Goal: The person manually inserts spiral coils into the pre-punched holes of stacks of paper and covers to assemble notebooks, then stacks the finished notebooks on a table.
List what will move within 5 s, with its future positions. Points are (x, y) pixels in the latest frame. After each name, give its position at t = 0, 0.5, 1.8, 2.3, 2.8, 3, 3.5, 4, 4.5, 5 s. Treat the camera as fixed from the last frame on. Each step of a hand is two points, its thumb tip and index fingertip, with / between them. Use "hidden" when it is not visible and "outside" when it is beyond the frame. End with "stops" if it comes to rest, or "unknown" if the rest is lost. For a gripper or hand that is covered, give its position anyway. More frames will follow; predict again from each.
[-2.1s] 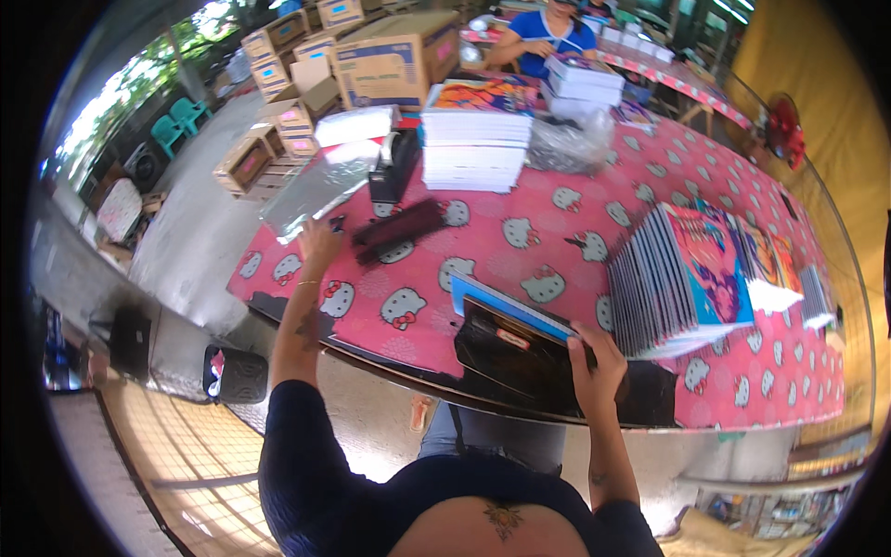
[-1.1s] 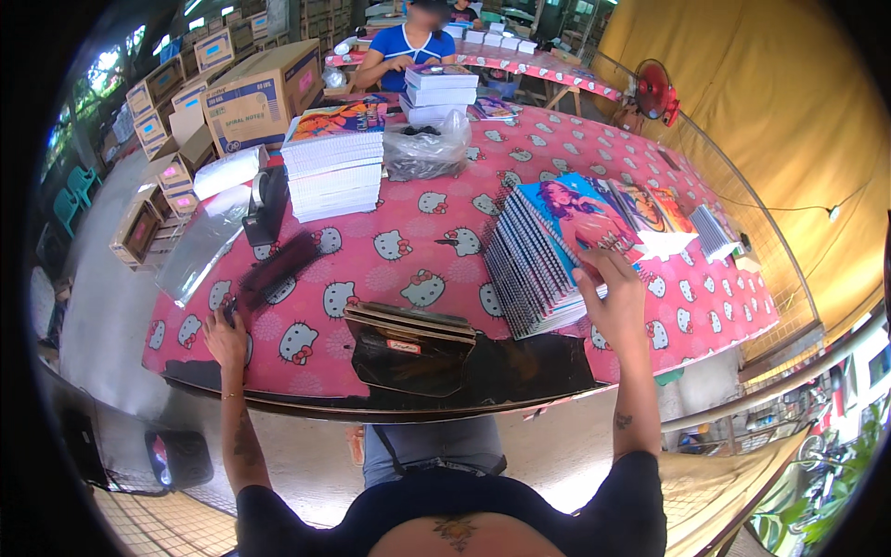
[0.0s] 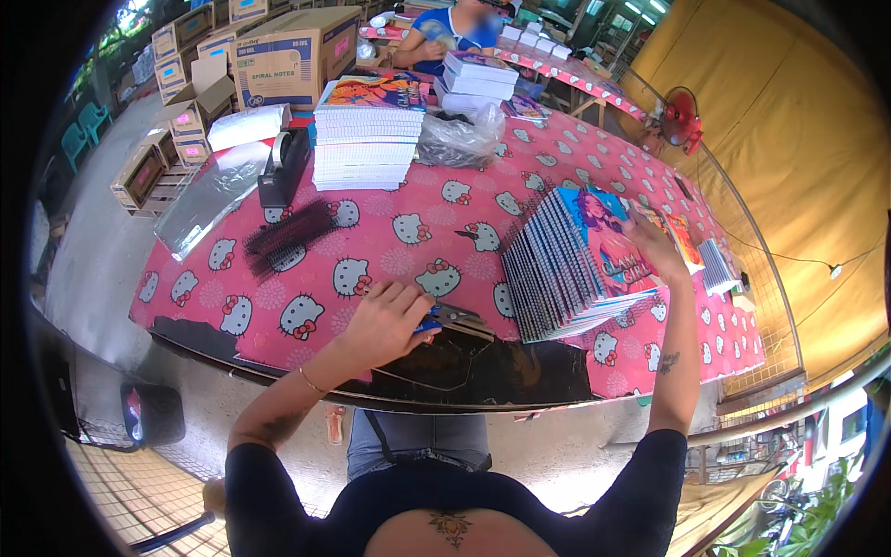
blue Glam Girl spiral notebook: (611, 240) (610, 238) (550, 293) (546, 294) (546, 288) (545, 290) (545, 258) (553, 265) stops
tall stack of spiral-bound notebooks: (571, 267) (568, 263) (521, 321) (520, 322) (519, 314) (517, 318) (515, 298) (531, 297) stops
black wooden stand with name label: (429, 351) (338, 246) stops
blue-handled cutting pliers: (433, 320) (368, 274) (423, 273) (423, 273) (423, 273) (423, 273) (423, 273) (422, 275) (475, 277) (487, 274)
clear plastic bag of black coil scraps: (459, 136) (459, 136) (447, 131) (454, 132) (447, 138) (450, 143) (441, 136) (451, 146) stops
left hand: (427, 326)/(418, 299) (389, 279)/(372, 255) (479, 157)/(473, 152) (501, 169)/(483, 160) (476, 154)/(475, 143) (469, 158)/(455, 133) (451, 144)/(448, 134) (415, 291)/(416, 257) (464, 265)/(476, 262) (491, 250)/(497, 262)
right hand: (631, 220)/(627, 209) (614, 241)/(591, 236) (599, 361)/(602, 363) (600, 365)/(601, 361) (598, 358)/(600, 352) (602, 351)/(603, 345) (606, 294)/(590, 284) (503, 257)/(486, 190) (484, 223)/(483, 209) (486, 219)/(489, 213)

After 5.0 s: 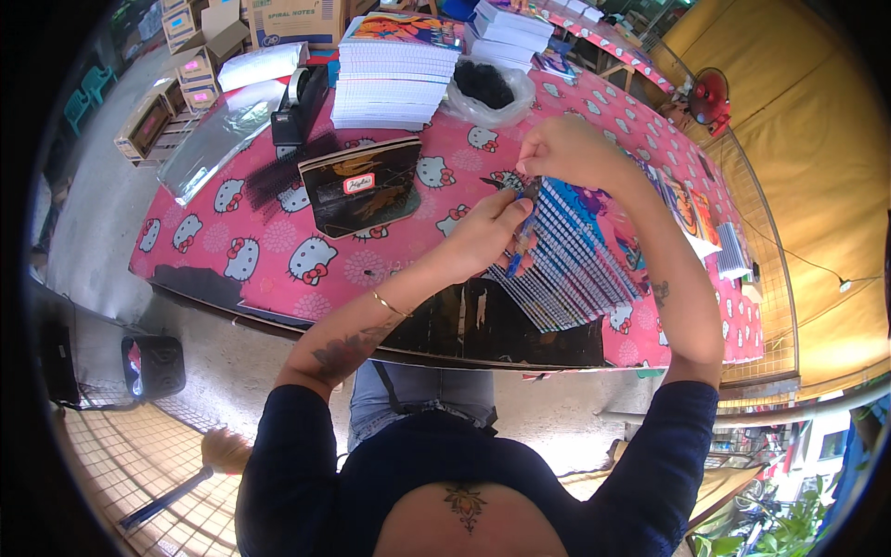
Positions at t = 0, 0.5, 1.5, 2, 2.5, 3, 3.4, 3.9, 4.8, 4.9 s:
blue-handled cutting pliers: (522, 227) (513, 237) (509, 242) (507, 246) (503, 247) (497, 244) (494, 252) (491, 255) (485, 260) (485, 261)
left hand: (530, 202)/(532, 216) (519, 211)/(522, 226) (510, 223)/(514, 236) (508, 228)/(512, 239) (506, 232)/(508, 246) (504, 231)/(505, 245) (500, 237)/(498, 251) (500, 241)/(499, 257) (493, 250)/(491, 263) (494, 251)/(490, 265)
right hand: (526, 169)/(528, 164) (518, 173)/(517, 165) (497, 179)/(514, 173) (490, 174)/(506, 172) (493, 189)/(508, 178) (499, 201)/(508, 190) (497, 207)/(502, 194) (496, 209)/(498, 200) (492, 214)/(490, 205) (492, 213)/(490, 205)

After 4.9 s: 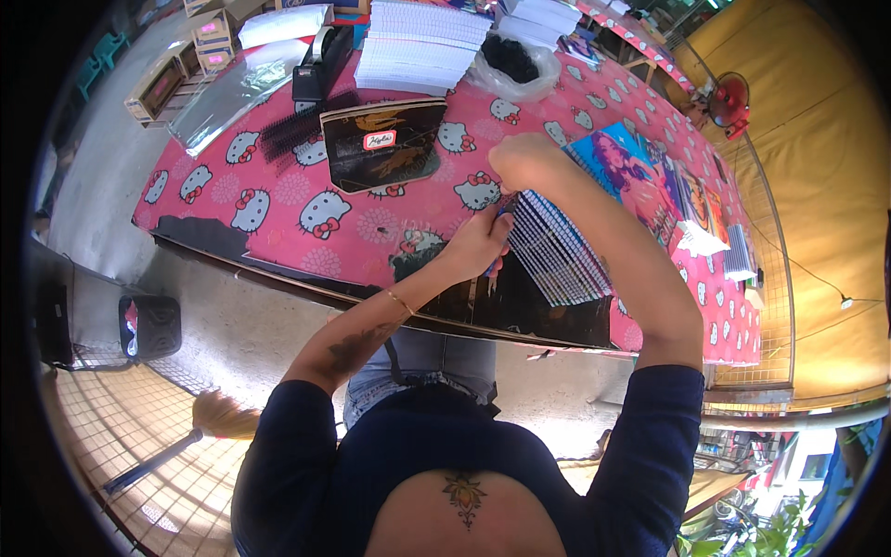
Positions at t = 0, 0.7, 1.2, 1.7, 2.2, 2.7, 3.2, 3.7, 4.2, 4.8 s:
blue-handled cutting pliers: (501, 227) (495, 236) (496, 233) (494, 235) (492, 239) (489, 255) (488, 256) (488, 252) (487, 249) (471, 226)
left hand: (511, 218)/(505, 233) (501, 220)/(501, 232) (504, 226)/(500, 238) (505, 225)/(500, 240) (500, 231)/(500, 241) (493, 238)/(494, 249) (488, 232)/(489, 248) (488, 229)/(491, 246) (484, 226)/(486, 243) (467, 235)/(453, 229)
right hand: (512, 180)/(510, 173) (502, 190)/(501, 180) (504, 196)/(500, 183) (499, 195)/(495, 184) (501, 196)/(493, 188) (494, 198)/(488, 189) (486, 201)/(481, 194) (484, 202)/(480, 197) (481, 203)/(477, 195) (470, 193)/(469, 183)

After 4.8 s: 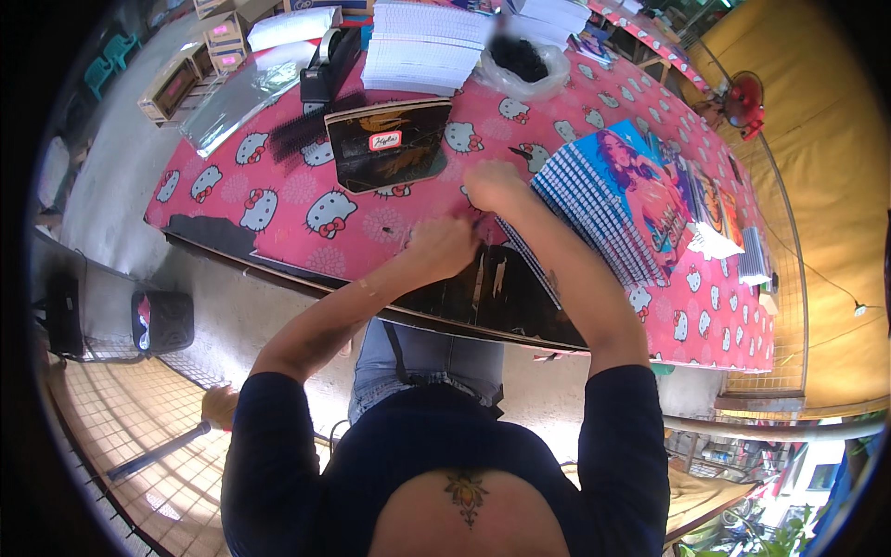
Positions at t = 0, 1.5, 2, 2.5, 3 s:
blue-handled cutting pliers: (477, 226) hidden (423, 208) (470, 197) (534, 185)
left hand: (473, 235)/(459, 228) (540, 134)/(549, 126) (509, 123)/(514, 107) (403, 196)/(402, 183) (523, 167)/(533, 183)
right hand: (477, 192)/(476, 181) (448, 287)/(445, 274) (455, 280)/(454, 267) (586, 171)/(599, 155) (583, 170)/(591, 168)

